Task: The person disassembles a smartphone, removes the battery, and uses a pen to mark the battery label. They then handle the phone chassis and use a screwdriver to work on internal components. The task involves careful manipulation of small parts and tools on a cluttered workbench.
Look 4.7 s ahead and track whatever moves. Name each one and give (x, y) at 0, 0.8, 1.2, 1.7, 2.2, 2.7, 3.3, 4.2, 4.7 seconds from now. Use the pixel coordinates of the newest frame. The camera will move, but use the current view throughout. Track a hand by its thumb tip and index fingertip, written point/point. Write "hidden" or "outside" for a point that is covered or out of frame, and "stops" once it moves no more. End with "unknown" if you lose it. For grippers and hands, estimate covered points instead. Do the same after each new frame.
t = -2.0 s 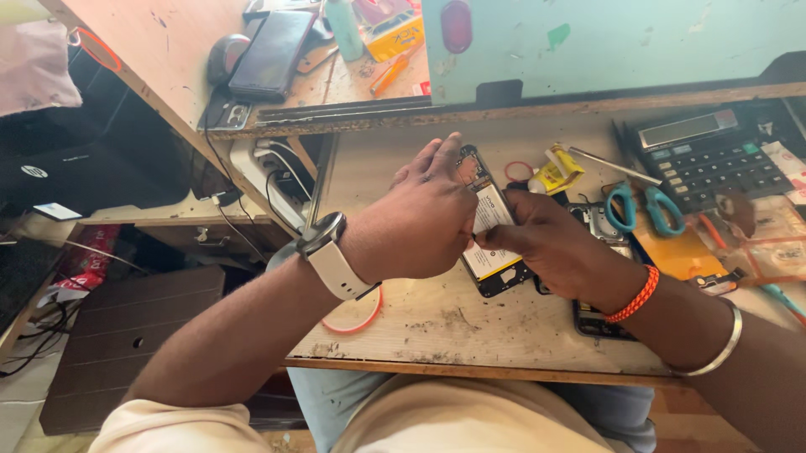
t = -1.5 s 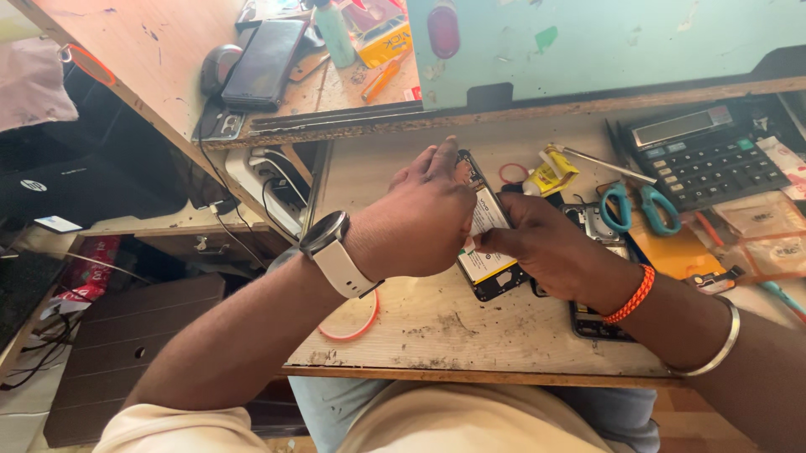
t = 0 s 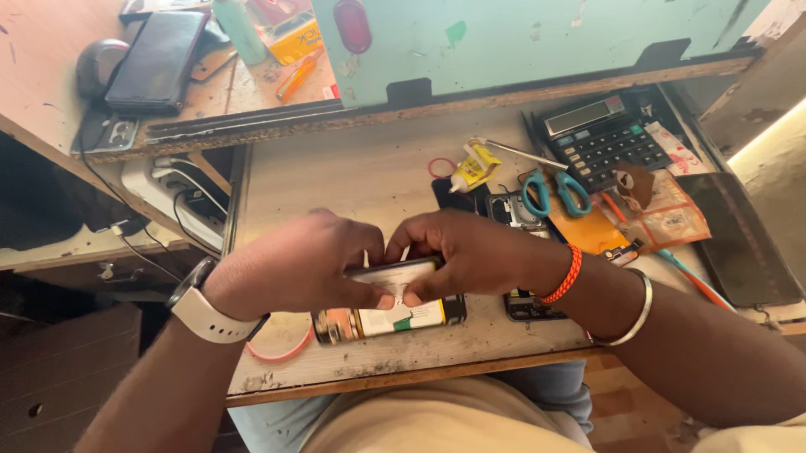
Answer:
opened smartphone with white battery and copper patch: (390, 312) (353, 243) (361, 245) (361, 250) (376, 266) (369, 252) (348, 249) (357, 252) (355, 255)
blue ballpoint pen: hidden (573, 278) (539, 243) (497, 200) (429, 159) (434, 189) (440, 220) (419, 229) (417, 231)
left hand: (382, 305)/(372, 267) (355, 229)/(344, 181) (358, 230)/(350, 181) (364, 211)/(384, 213) (378, 220)/(379, 249) (361, 199)/(367, 236) (350, 201)/(354, 222) (361, 203)/(360, 236) (360, 203)/(359, 237)
right hand: (411, 301)/(396, 270) (618, 286)/(642, 269) (603, 314)/(614, 293) (517, 200)/(515, 188) (413, 167)/(422, 179) (515, 101)/(496, 93) (406, 238)/(409, 223) (397, 246)/(398, 234) (394, 247)/(395, 237)

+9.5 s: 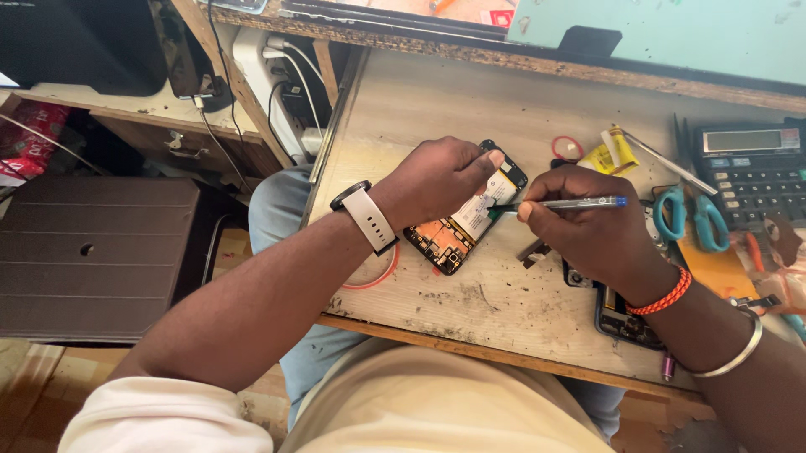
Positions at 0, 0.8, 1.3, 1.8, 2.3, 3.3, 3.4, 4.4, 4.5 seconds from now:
blue ballpoint pen: (558, 205) (557, 206) (558, 203) (559, 201) (566, 199) (565, 200) (565, 199) (594, 177) (592, 179)
left hand: (500, 155)/(474, 192) (502, 156)/(475, 192) (502, 156)/(475, 192) (501, 156)/(474, 193) (503, 155)/(475, 191) (501, 155)/(474, 192) (501, 155)/(473, 192) (510, 185)/(487, 204) (511, 187)/(489, 206)
right hand: (523, 213)/(529, 207) (521, 213)/(529, 207) (523, 210)/(531, 205) (525, 208)/(531, 204) (528, 205)/(535, 202) (528, 204)/(535, 203) (529, 203)/(536, 202) (569, 183)/(566, 170) (564, 184)/(561, 178)

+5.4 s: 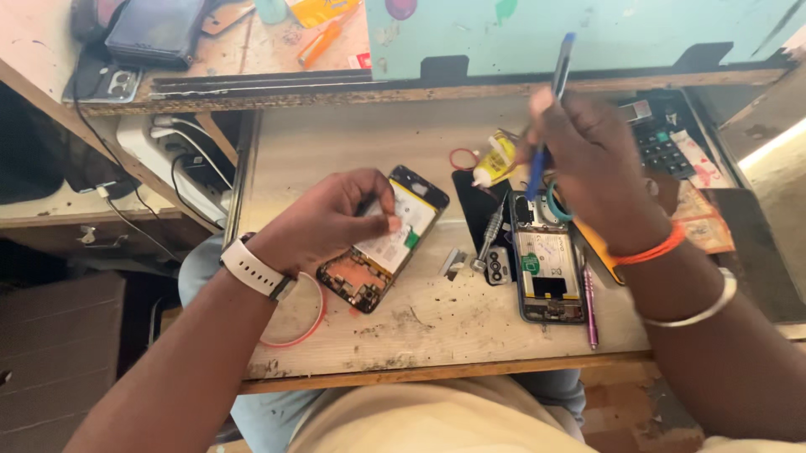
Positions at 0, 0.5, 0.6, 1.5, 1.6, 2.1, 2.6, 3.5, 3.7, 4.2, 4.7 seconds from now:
opened smartphone with white battery and copper patch: (383, 239) (394, 248) (395, 262) (403, 186) (406, 190) (411, 200) (380, 195) (391, 191) (396, 198) stops
blue ballpoint pen: (550, 116) hidden hidden hidden hidden hidden (476, 233) stops
left hand: (406, 226)/(397, 214) (393, 237)/(391, 174) (400, 251)/(407, 181) (398, 202)/(408, 171) (400, 206)/(409, 174) (396, 194)/(400, 191) (371, 184)/(384, 176) (382, 179)/(380, 156) (376, 182)/(377, 151) (377, 184)/(376, 152) (379, 184)/(371, 158)
right hand: (529, 113)/(527, 154) (451, 197)/(478, 168) (434, 220)/(440, 165) (432, 199)/(423, 199) (433, 202)/(423, 197) (451, 181)/(435, 194) (546, 225)/(557, 203) (435, 190)/(462, 167) (408, 204)/(429, 194) (407, 203)/(440, 206) (411, 204)/(445, 206)

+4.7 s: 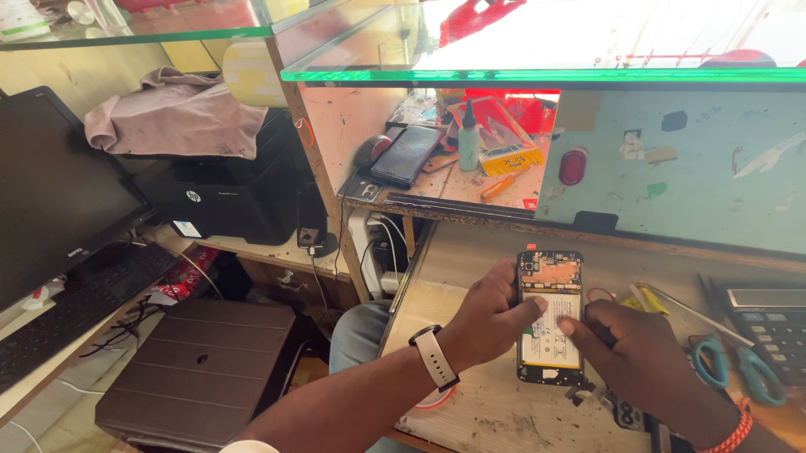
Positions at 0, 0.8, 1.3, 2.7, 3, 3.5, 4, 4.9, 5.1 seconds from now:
opened smartphone with white battery and copper patch: (550, 318) (553, 332) (564, 346) (553, 315) (552, 319) (549, 318) (547, 316) (550, 325) (551, 326)
left hand: (540, 301)/(536, 279) (550, 320)/(561, 295) (562, 342)/(568, 316) (541, 297)/(544, 288) (544, 302)/(548, 288) (541, 300)/(541, 290) (538, 299)/(541, 289) (541, 302)/(541, 298) (546, 308)/(551, 297)
right hand: (560, 326)/(589, 339) (571, 336)/(576, 317) (635, 399)/(630, 359) (585, 362)/(606, 302) (572, 370)/(590, 321) (572, 370)/(589, 317) (570, 371)/(586, 312) (624, 315)/(598, 304) (594, 343)/(598, 326)

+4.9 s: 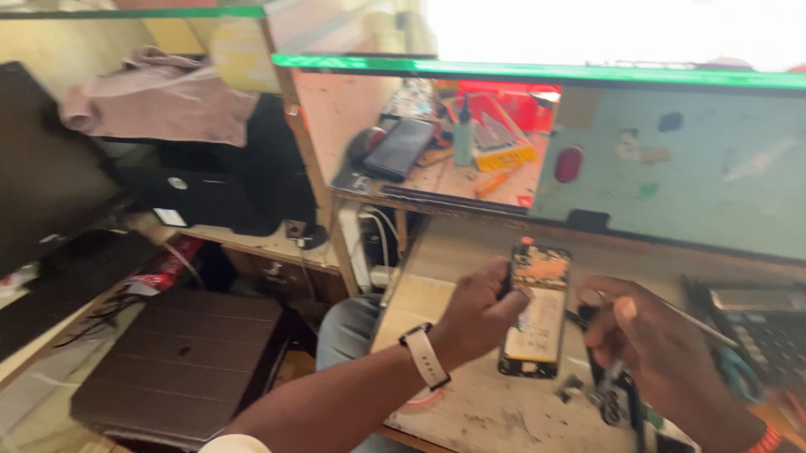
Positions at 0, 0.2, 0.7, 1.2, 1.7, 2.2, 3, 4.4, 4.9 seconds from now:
opened smartphone with white battery and copper patch: (535, 311) (536, 312) (545, 322) (551, 322) (545, 326) (544, 326) (543, 324) (542, 318) (531, 334)
left hand: (528, 288)/(527, 284) (532, 294)/(538, 283) (535, 302)/(544, 290) (545, 313)/(556, 308) (537, 305)/(552, 310) (543, 306)/(549, 320) (546, 314)/(556, 310) (536, 318)/(540, 316) (524, 327)/(505, 330)
right hand: (608, 302)/(582, 291) (577, 328)/(580, 312) (575, 311)/(569, 321) (584, 307)/(565, 315) (570, 307)/(566, 324) (570, 313)/(565, 328) (571, 311)/(563, 322) outside outside

